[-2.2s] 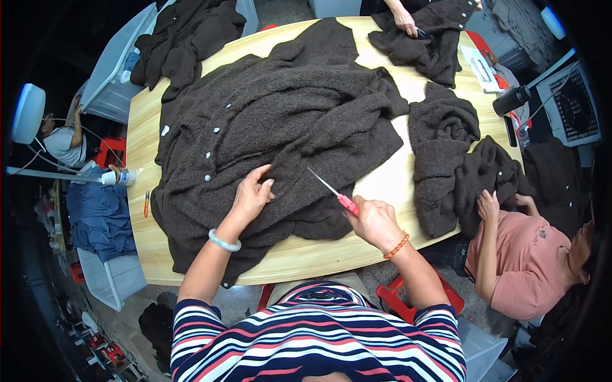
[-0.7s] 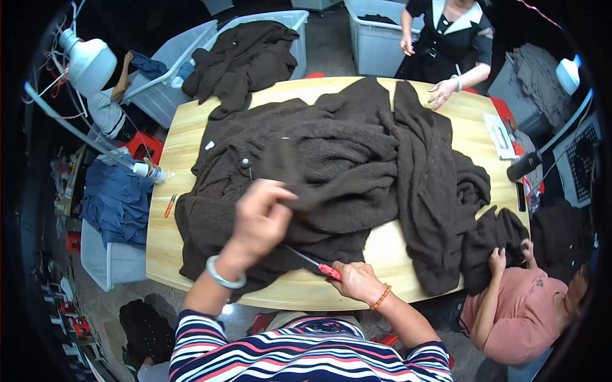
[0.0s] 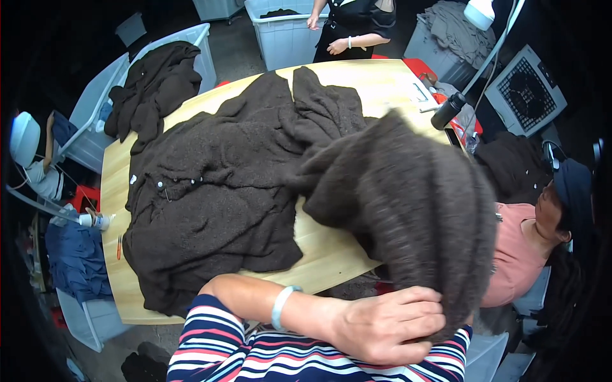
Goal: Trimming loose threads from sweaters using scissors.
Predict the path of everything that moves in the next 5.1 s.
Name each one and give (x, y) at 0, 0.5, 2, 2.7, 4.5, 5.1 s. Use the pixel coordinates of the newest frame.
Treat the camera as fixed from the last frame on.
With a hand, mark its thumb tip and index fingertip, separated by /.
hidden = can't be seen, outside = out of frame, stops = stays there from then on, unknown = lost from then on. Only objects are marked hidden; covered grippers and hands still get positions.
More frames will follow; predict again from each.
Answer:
pink-handled metal blade tool: hidden hidden (303, 206) (266, 194) (231, 226) (217, 244)
dark brown knit cardigan: (411, 210) (460, 177) hidden hidden hidden hidden
dark brown knit cardigan: (210, 220) (210, 220) (210, 220) (229, 207) (238, 216) (237, 217)
left hand: (420, 347)/(420, 334) (457, 198)/(465, 186) (175, 235)/(163, 214) (221, 199)/(211, 175) (187, 213)/(185, 212) (188, 229)/(189, 226)
right hand: (427, 212)/(427, 189) (468, 160)/(470, 143) (313, 226)/(314, 211) (275, 213)/(276, 198) (247, 239)/(252, 228) (236, 249)/(244, 242)

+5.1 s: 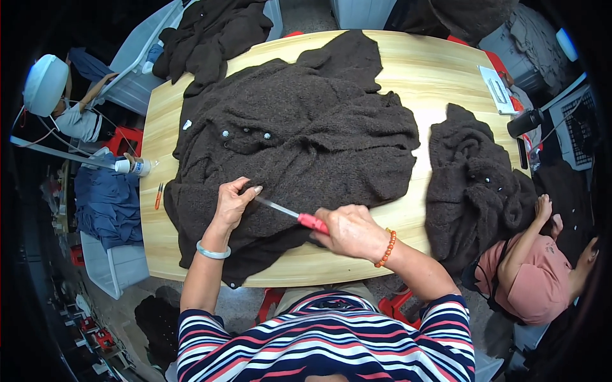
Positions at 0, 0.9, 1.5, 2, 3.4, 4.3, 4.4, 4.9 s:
pink-handled metal blade tool: (297, 216) (343, 207) (330, 201) (334, 205) (346, 207) (334, 221) (334, 221) (341, 227)
dark brown knit cardigan: (301, 177) (301, 170) (317, 167) (311, 167) (312, 172) (306, 176) stops
left hand: (258, 190)/(260, 186) (287, 162)/(286, 142) (291, 162)/(293, 163) (284, 172)/(286, 175) (298, 174)/(298, 178) (273, 183)/(271, 186) (273, 183)/(271, 187) (283, 205)/(281, 205)
right hand: (320, 226)/(330, 218) (352, 226)/(358, 217) (348, 218)/(356, 211) (350, 224)/(354, 214) (360, 229)/(367, 220) (350, 238)/(354, 227) (349, 239)/(353, 227) (358, 246)/(360, 234)

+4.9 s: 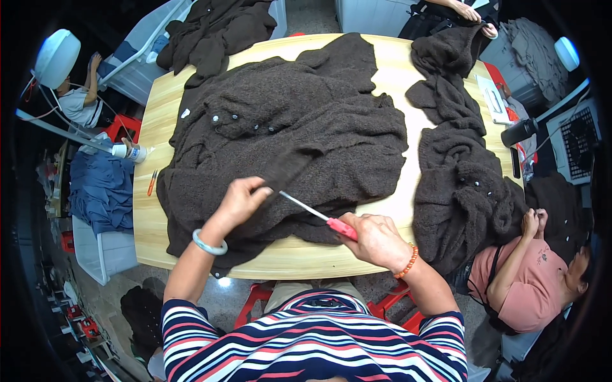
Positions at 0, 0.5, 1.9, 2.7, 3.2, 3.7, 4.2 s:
pink-handled metal blade tool: (325, 218) (354, 197) (356, 167) (383, 200) (324, 144) (293, 197) (284, 138)
dark brown knit cardigan: (296, 172) (302, 199) (342, 208) (362, 218) (294, 204) (292, 195) (288, 193)
left hand: (271, 194)/(269, 194) (274, 240)/(270, 233) (300, 271)/(302, 264) (317, 231)/(310, 206) (170, 192)/(165, 171) (202, 184)/(190, 178) (221, 155)/(208, 159)
right hand: (342, 238)/(344, 226) (360, 218)/(362, 202) (368, 190)/(368, 176) (388, 225)/(388, 205) (336, 174)/(333, 159) (309, 210)/(301, 194) (299, 156)/(292, 138)

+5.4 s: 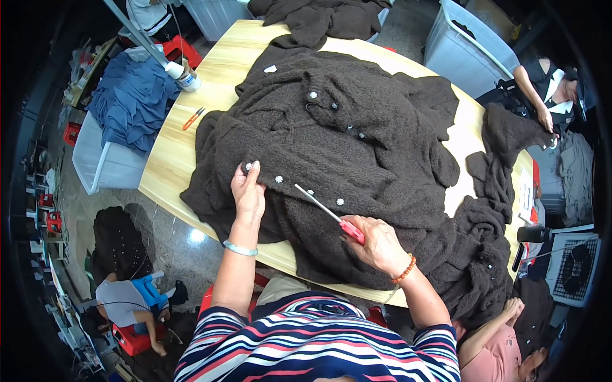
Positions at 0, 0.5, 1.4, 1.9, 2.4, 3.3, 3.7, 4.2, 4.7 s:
pink-handled metal blade tool: (338, 219) (294, 200) (303, 203) (328, 221) (350, 218) (369, 215) (353, 220) (333, 214) (321, 219)
left hand: (256, 164)/(252, 153) (261, 167)/(260, 160) (274, 170)/(279, 178) (271, 170)/(279, 175) (303, 171)/(310, 174) (319, 169)/(323, 167) (315, 183)/(319, 180) (290, 175)/(294, 176) (299, 192)/(302, 192)
right hand: (345, 238)/(345, 220) (311, 220)/(318, 210) (316, 225)/(323, 216) (339, 241)/(344, 232) (357, 239)/(363, 230) (375, 237)/(382, 228) (365, 241)/(371, 231) (348, 234)/(354, 228) (340, 238)/(346, 230)

